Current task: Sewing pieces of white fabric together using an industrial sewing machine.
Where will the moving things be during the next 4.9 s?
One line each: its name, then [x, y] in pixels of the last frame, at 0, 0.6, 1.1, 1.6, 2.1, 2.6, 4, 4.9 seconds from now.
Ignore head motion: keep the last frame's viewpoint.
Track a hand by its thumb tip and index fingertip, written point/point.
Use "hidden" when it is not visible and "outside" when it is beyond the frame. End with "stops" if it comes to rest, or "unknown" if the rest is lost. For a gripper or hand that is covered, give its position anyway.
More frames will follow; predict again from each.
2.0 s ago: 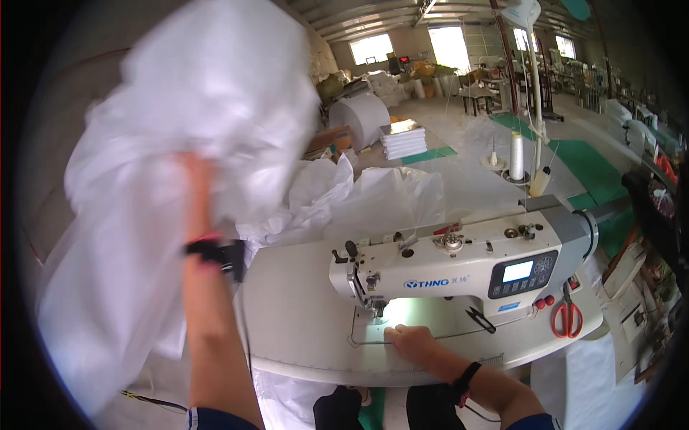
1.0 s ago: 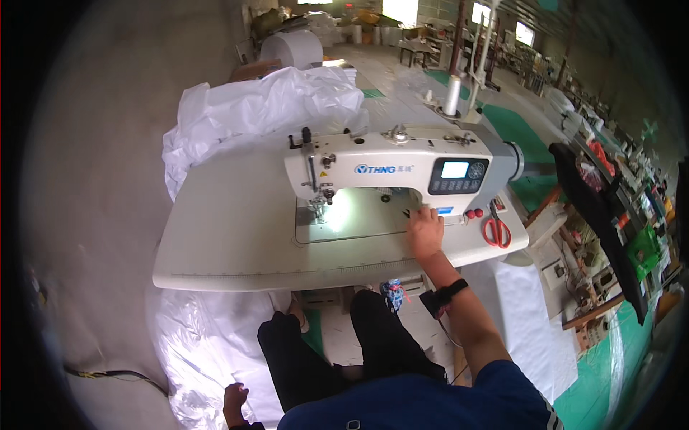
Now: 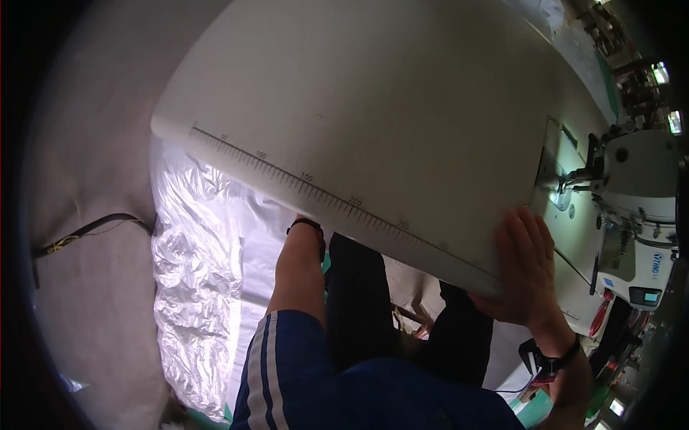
white fabric sheet: [262, 253] [271, 210] [267, 299] hidden hidden hidden [391, 322] [340, 234]
clear plastic sheet: [194, 274] [194, 274] [194, 274] [194, 274] [194, 274] [194, 274] [194, 274] [188, 241]
left hand: [317, 194]/[302, 192] [235, 213]/[237, 217] [251, 242]/[234, 233] unknown
right hand: [483, 289]/[498, 230] [487, 285]/[505, 229] [473, 276]/[498, 221] [326, 311]/[337, 267] unknown

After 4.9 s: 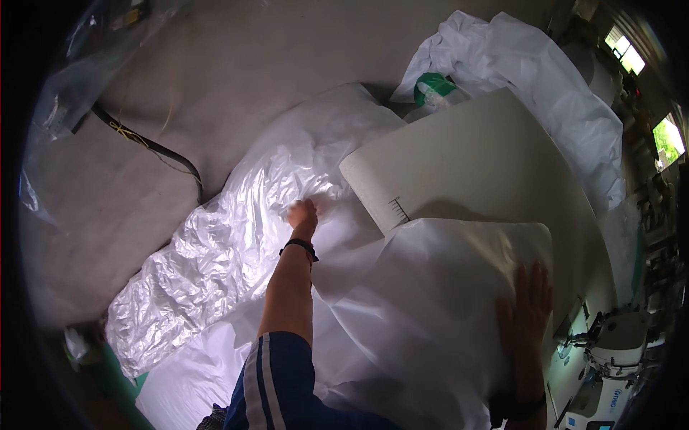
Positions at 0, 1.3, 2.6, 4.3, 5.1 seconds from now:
white fabric sheet: [415, 322] outside stops
clear plastic sheet: [237, 236] [370, 409] outside [424, 417] [452, 366]
left hand: [314, 211]/[311, 205] outside outside/[536, 422] [138, 95]/[141, 93] [518, 245]/[520, 206]
right hand: [502, 303]/[527, 269] [536, 351]/[474, 341] outside outside outside

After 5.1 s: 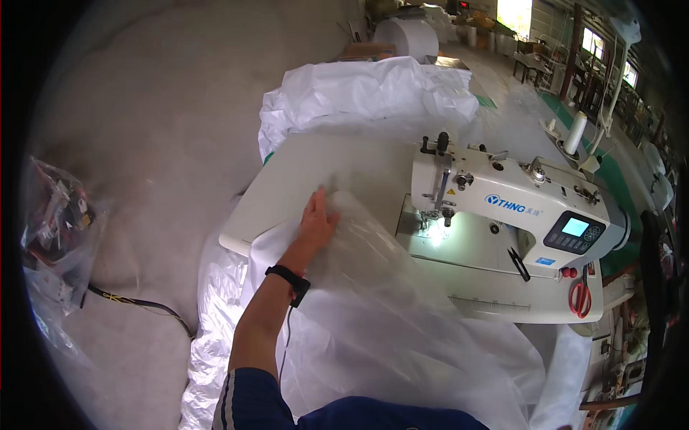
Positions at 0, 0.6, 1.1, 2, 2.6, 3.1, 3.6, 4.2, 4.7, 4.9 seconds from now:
white fabric sheet: [377, 328] [385, 350] [398, 359] [398, 351] [401, 356] [395, 364] [393, 375] [392, 376] [388, 362] [389, 356]
clear plastic sheet: [377, 312] [383, 335] [389, 347] [377, 328] [388, 334] [387, 361] [387, 375] [386, 375] [380, 357] [382, 351]
left hand: [334, 212]/[318, 193] [369, 267]/[358, 240] [407, 245]/[398, 236] [371, 207]/[365, 204] [403, 241]/[395, 237] [399, 283]/[397, 268] [405, 302]/[412, 289] [410, 287]/[405, 282] [401, 253]/[398, 249] [413, 241]/[412, 244]
right hand: [576, 375]/[580, 373] [413, 305]/[417, 279] [408, 299]/[411, 282] [409, 305]/[411, 285] [441, 267]/[449, 246] [415, 286]/[408, 287] [417, 305]/[407, 313] [412, 292]/[404, 298] [408, 279]/[412, 258] [418, 278]/[423, 247]

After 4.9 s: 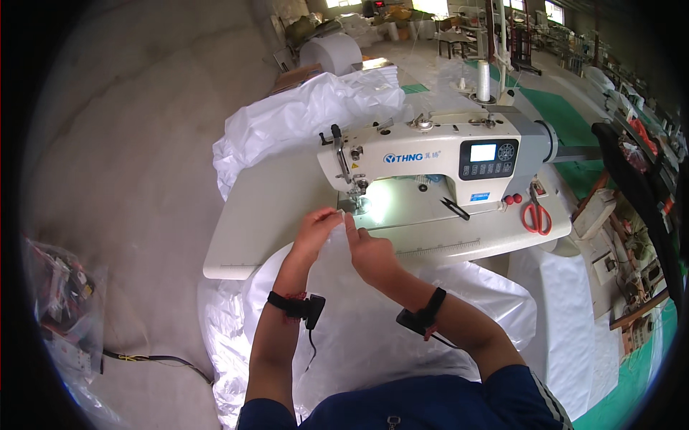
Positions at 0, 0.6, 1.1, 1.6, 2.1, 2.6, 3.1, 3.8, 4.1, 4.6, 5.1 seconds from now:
white fabric sheet: [361, 322] [361, 317] [353, 322] [355, 319] [363, 319] [356, 324] [346, 310] [332, 300] [334, 310] [322, 292] [327, 290]
clear plastic sheet: [350, 317] [356, 311] [348, 315] [350, 312] [361, 308] [355, 314] [344, 299] [334, 294] [342, 310] [332, 295] [339, 294]
left hand: [342, 216]/[343, 219] [357, 212]/[355, 208] [358, 223]/[360, 213] [351, 218]/[353, 213] [359, 263]/[354, 251] [319, 263]/[316, 248] [313, 227]/[313, 217] [280, 337]/[276, 329] [283, 380]/[276, 362] [259, 312]/[255, 285] [217, 254]/[215, 223]
right hand: [359, 246]/[352, 218] [368, 238]/[370, 230] [356, 237]/[358, 234] [356, 231]/[360, 222] [393, 272]/[388, 275] [374, 284]/[375, 263] [360, 253]/[364, 234] [394, 286]/[398, 275] [440, 328]/[446, 314] [442, 318]/[445, 293] [426, 300]/[434, 283]

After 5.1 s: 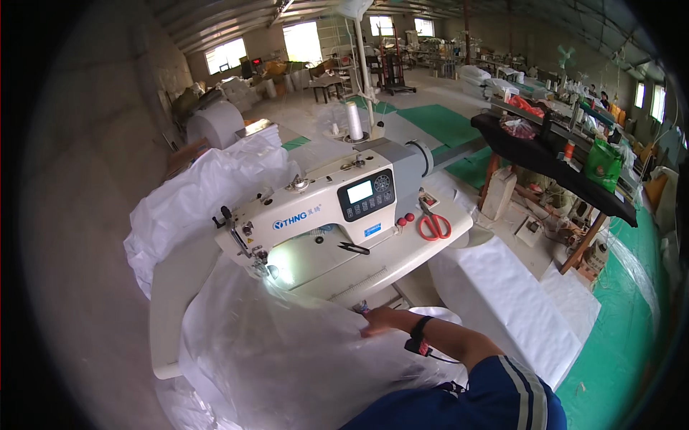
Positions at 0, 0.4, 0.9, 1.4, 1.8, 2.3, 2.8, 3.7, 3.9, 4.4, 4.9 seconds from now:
white fabric sheet: [269, 360] [234, 362] [165, 337] [219, 364] [216, 372] [229, 363] [220, 365] [218, 341] [210, 344] [223, 342] [225, 350]
clear plastic sheet: [280, 360] [233, 356] [164, 322] [204, 353] [197, 363] [212, 358] [203, 360] [203, 336] [195, 340] [208, 336] [211, 338]
left hand: [160, 355]/[147, 326] [101, 366]/[88, 338] [89, 349]/[82, 329] [190, 394]/[186, 397] [230, 321]/[218, 311] [240, 318]/[239, 307] [270, 327]/[273, 319] [225, 300]/[212, 291] [223, 298]/[210, 291] [223, 294]/[211, 287] [270, 339]/[258, 327]
right hand: [364, 337]/[365, 319] [336, 350]/[347, 351] [261, 393]/[265, 395] [300, 378]/[302, 381] [292, 361]/[290, 362] [292, 320]/[301, 309] [300, 329]/[297, 318] [279, 289]/[278, 281] [276, 339]/[278, 340] [326, 365]/[321, 371] [313, 353]/[315, 342]

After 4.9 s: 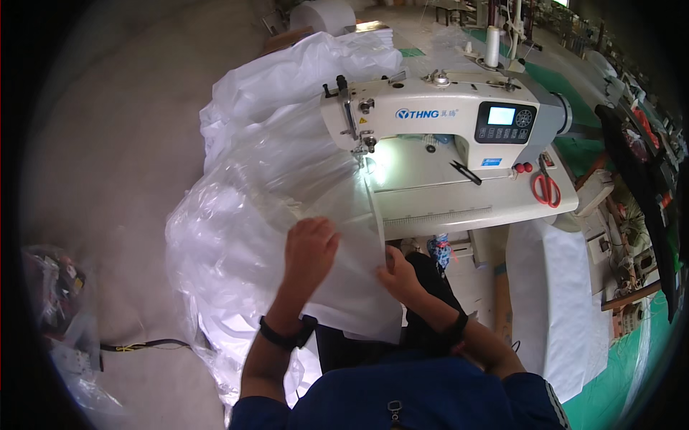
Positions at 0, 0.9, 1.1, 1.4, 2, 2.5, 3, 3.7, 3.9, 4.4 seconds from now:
white fabric sheet: [280, 236] [285, 235] [284, 225] [275, 215] [277, 220] [259, 260] [245, 272] [270, 260] [271, 255] [271, 252]
clear plastic sheet: [269, 220] [274, 217] [273, 213] [264, 199] [263, 201] [254, 226] [240, 239] [256, 235] stops
left hand: [338, 239]/[331, 222] [384, 274]/[379, 279] [317, 255]/[308, 249] [276, 237]/[265, 224] [275, 199]/[263, 190] [361, 314]/[367, 306] [215, 280]/[213, 263] [276, 354]/[278, 357] [295, 292]/[278, 279] [348, 287]/[346, 285]
right hand: [376, 267]/[381, 256] [375, 239]/[377, 224] [368, 248]/[369, 227] [361, 226]/[363, 205] [356, 205]/[361, 197] [383, 303]/[373, 297] [397, 314]/[384, 310] [373, 296]/[374, 285] [362, 271]/[361, 266] [365, 263]/[367, 248]

